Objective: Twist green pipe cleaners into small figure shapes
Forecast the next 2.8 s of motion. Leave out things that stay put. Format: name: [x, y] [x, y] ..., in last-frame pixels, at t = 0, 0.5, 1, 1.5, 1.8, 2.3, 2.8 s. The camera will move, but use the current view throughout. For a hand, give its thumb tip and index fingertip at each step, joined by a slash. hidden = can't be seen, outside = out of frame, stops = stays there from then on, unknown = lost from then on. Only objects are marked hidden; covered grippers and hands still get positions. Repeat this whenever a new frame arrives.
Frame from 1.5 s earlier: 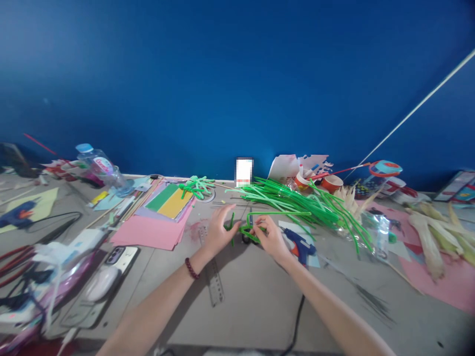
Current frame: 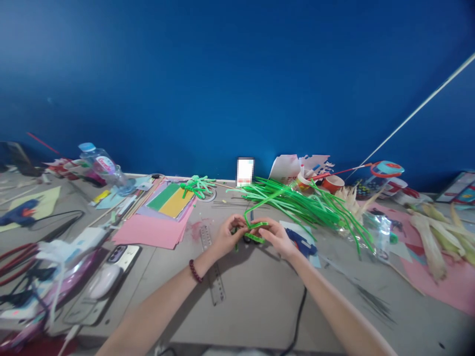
right hand: [258, 230]/[250, 224] [254, 232]/[250, 233] [254, 229]/[252, 229] [255, 229]/[250, 230] [252, 230]/[251, 230] [252, 234]/[248, 235] [254, 231]/[248, 234]

